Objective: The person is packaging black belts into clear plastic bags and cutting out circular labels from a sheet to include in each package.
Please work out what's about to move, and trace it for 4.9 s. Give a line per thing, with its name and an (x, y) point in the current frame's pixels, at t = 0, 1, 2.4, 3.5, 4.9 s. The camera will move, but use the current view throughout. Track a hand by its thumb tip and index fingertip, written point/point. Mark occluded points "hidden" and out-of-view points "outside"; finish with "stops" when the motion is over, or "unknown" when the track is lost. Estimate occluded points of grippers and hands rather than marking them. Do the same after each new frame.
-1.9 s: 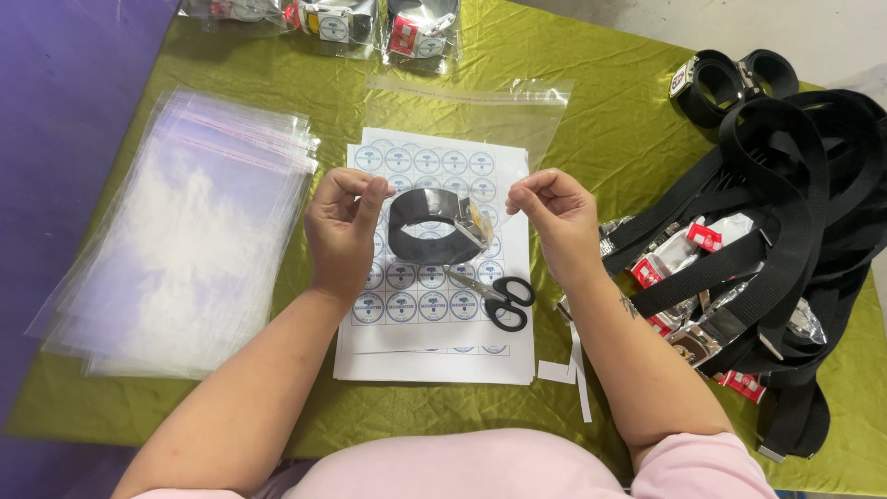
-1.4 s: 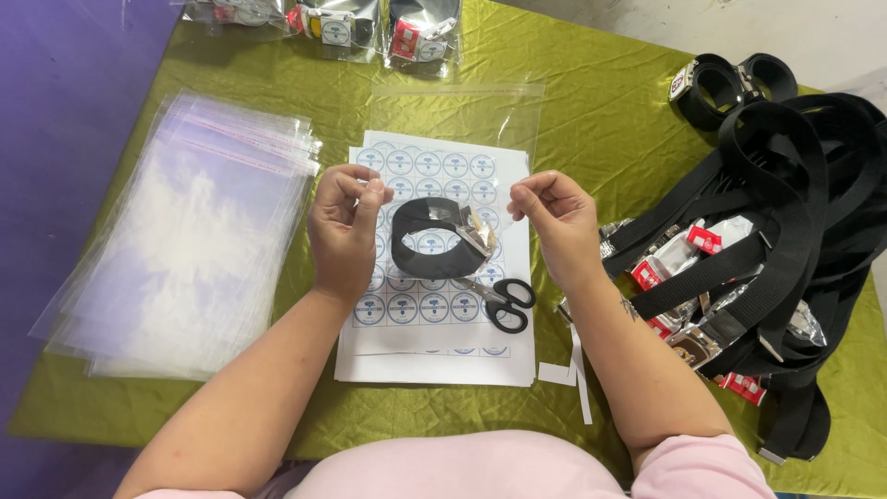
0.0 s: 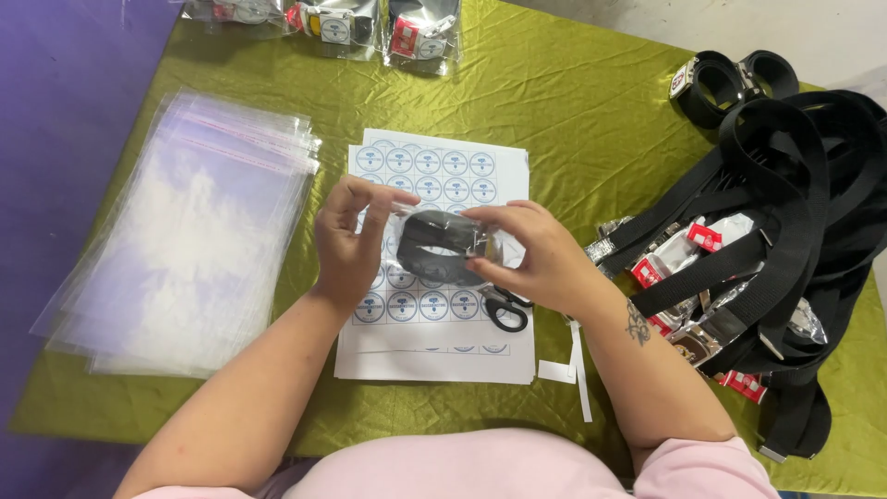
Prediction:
clear plastic bag with coiled black belt: (446, 247) (454, 183) (496, 33) (493, 31) (499, 39)
left hand: (384, 189)/(392, 207) (428, 204)/(418, 182) (410, 197)/(401, 174) (395, 197)/(379, 166) (438, 237)/(432, 194)
right hand: (471, 264)/(468, 210) (483, 203)/(480, 201) (513, 29)/(523, 42) (480, 89)/(492, 32) (820, 115)/(840, 83)

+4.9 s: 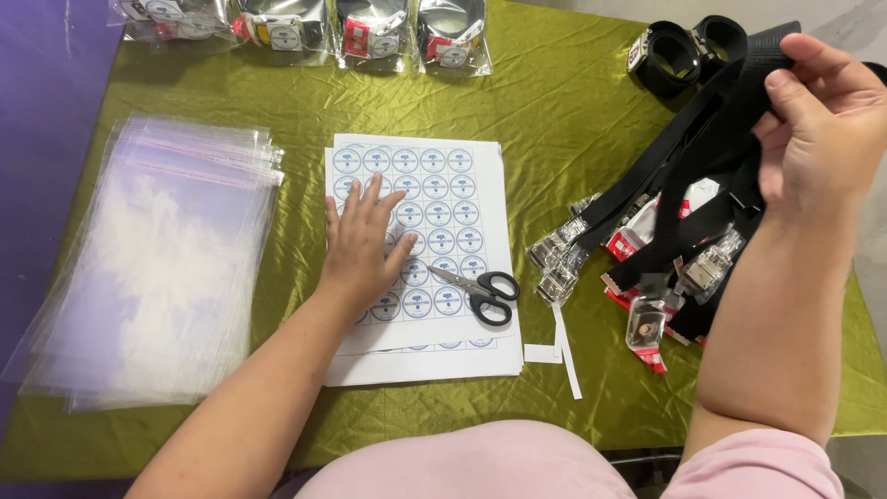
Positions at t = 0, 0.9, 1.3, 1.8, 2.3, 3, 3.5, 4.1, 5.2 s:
black belt with metal buckle and red tag: (707, 146) (409, 168) (368, 168) (386, 168) (398, 162) (388, 157) (383, 153) (375, 147) (410, 194)
left hand: (414, 238)/(403, 196) (455, 272)/(462, 269) (361, 204)/(368, 202) (311, 181)/(275, 184) (413, 234)/(414, 211) (398, 239)/(401, 214) (397, 231)/(404, 213) (395, 229)/(402, 233) (426, 252)/(429, 228)
right hand: (769, 78)/(784, 44) (432, 244)/(428, 168) (459, 274)/(443, 243) (490, 215)/(475, 215) (570, 153)/(573, 119) (559, 137)/(558, 113) (493, 228)/(483, 192) (416, 267)/(404, 175) (438, 259)/(431, 246)

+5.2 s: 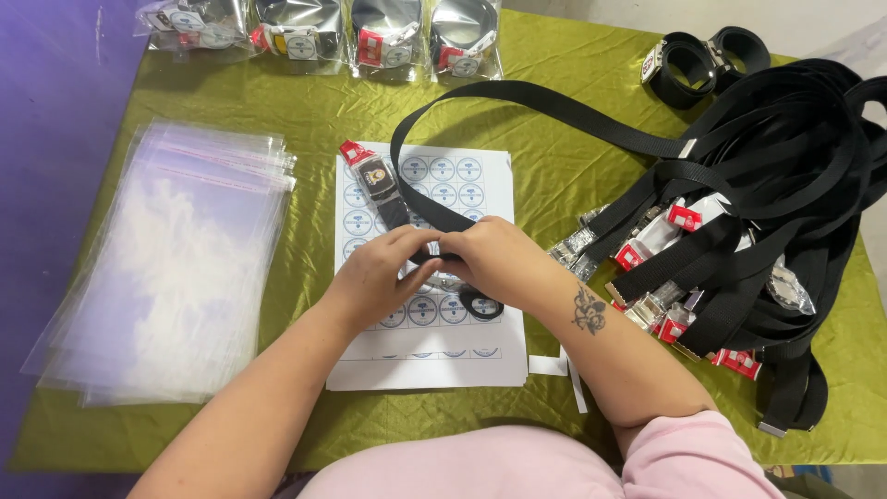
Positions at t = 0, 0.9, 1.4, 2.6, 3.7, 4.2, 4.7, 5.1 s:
black belt with metal buckle and red tag: (423, 201) (463, 223) (454, 248) (427, 249) (429, 295) (412, 275) (427, 230) (432, 225)
left hand: (437, 258)/(441, 234) (408, 239)/(406, 232) (433, 248)/(430, 250) (360, 231)/(384, 240) (461, 342)/(461, 296) (454, 318)/(456, 313) (419, 247)/(427, 228) (418, 253)/(434, 234)
right hand: (449, 265)/(442, 253) (508, 234)/(512, 225) (485, 251)/(494, 244) (554, 218)/(562, 209) (564, 195)/(558, 194) (541, 162)/(539, 130) (485, 243)/(483, 247) (519, 188)/(538, 147)

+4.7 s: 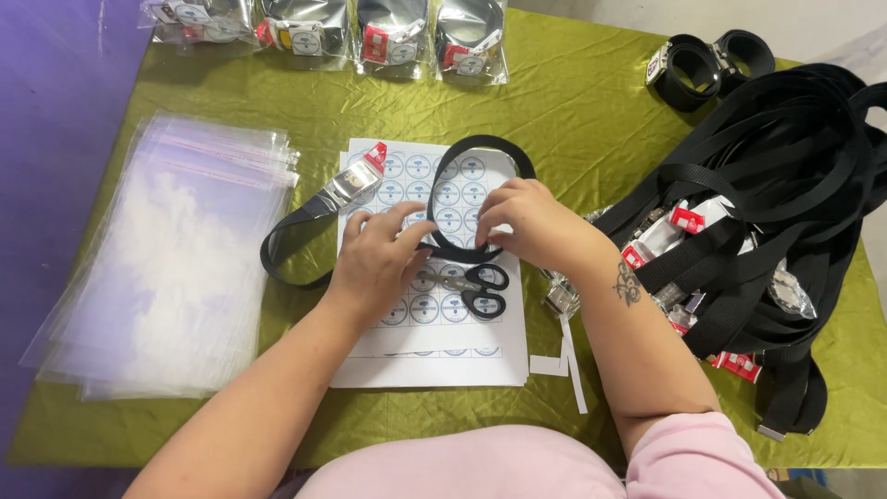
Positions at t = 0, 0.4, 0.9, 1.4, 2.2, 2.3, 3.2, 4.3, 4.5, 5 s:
black belt with metal buckle and red tag: (430, 229) (435, 224) (427, 211) (428, 213) (426, 206) (427, 205) (440, 215) (451, 227) (446, 226) (410, 210)
left hand: (422, 246)/(430, 227) (421, 252)/(437, 233) (430, 247)/(442, 223) (397, 237)/(420, 197) (412, 242)/(423, 226) (405, 237)/(420, 221) (403, 243)/(403, 234) (421, 234)/(406, 224) (369, 230)/(354, 196) (325, 206)/(327, 169)
right hand: (488, 243)/(486, 246) (522, 188)/(542, 148) (450, 237)/(449, 230) (478, 246)/(469, 243) (448, 252)/(438, 240) (454, 252)/(443, 240) (514, 219)/(509, 224) (441, 212)/(466, 170) (438, 225)/(451, 182) (447, 234)/(417, 222)

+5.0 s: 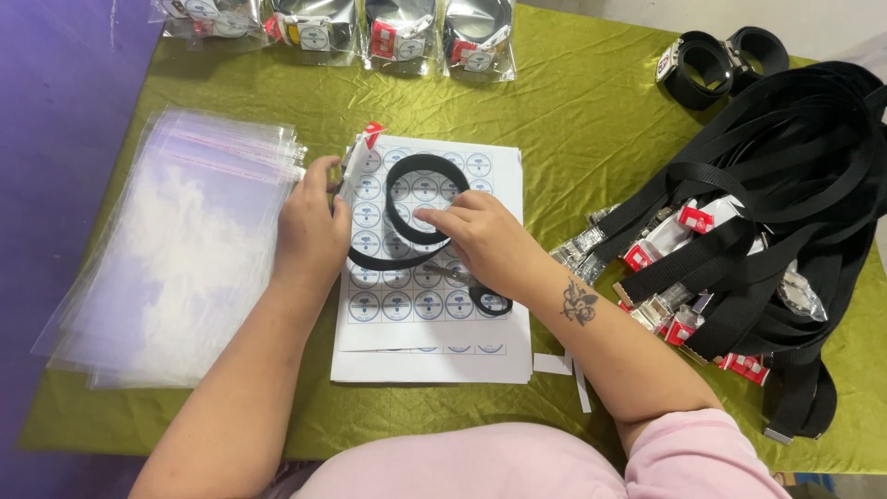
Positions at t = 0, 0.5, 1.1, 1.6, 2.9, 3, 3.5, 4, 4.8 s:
black belt with metal buckle and red tag: (416, 205) (423, 200) (433, 199) (433, 199) (443, 203) (438, 207) (443, 215) (464, 198) (464, 187)
clear plastic bag: hidden hidden hidden hidden hidden hidden hidden (188, 245) (394, 147)
left hand: (332, 200)/(334, 163) (356, 209)/(365, 168) (379, 225)/(390, 203) (364, 208)/(368, 204) (364, 212)/(370, 168) (371, 217)/(378, 172) (408, 232)/(416, 200) (283, 199)/(265, 176) (395, 209)/(406, 202)
right hand: (453, 230)/(423, 217) (428, 256)/(424, 229) (476, 235)/(456, 224) (444, 240)/(434, 230) (471, 230)/(460, 233) (474, 221)/(469, 229) (428, 261)/(437, 204) (457, 235)/(468, 181) (471, 212)/(489, 165)

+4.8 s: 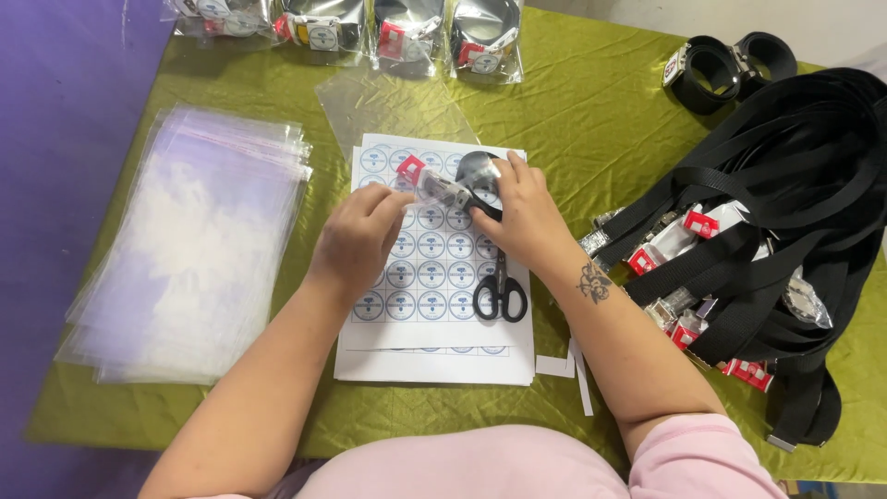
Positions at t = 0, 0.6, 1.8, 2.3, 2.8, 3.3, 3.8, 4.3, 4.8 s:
black belt with metal buckle and red tag: (468, 187) (468, 207) (461, 222) (437, 220) (421, 207) (410, 202) (401, 177) (401, 177) (401, 186)
clear plastic bag: (399, 146) (394, 139) (375, 115) (321, 132) (324, 149) (367, 160) (357, 147) (352, 147) (365, 155)
left hand: (399, 207)/(410, 200) (363, 194)/(376, 183) (404, 217)/(447, 182) (304, 161)/(327, 156) (351, 176)/(381, 164) (371, 183)/(391, 181) (387, 206)/(393, 159) (431, 245)/(387, 152) (414, 230)/(396, 165)
right hand: (475, 212)/(493, 165) (488, 223)/(482, 188) (471, 210)/(512, 130) (447, 224)/(431, 181) (444, 225)/(470, 152) (420, 246)/(468, 163) (441, 218)/(430, 209) (443, 232)/(430, 223) (422, 256)/(416, 219)

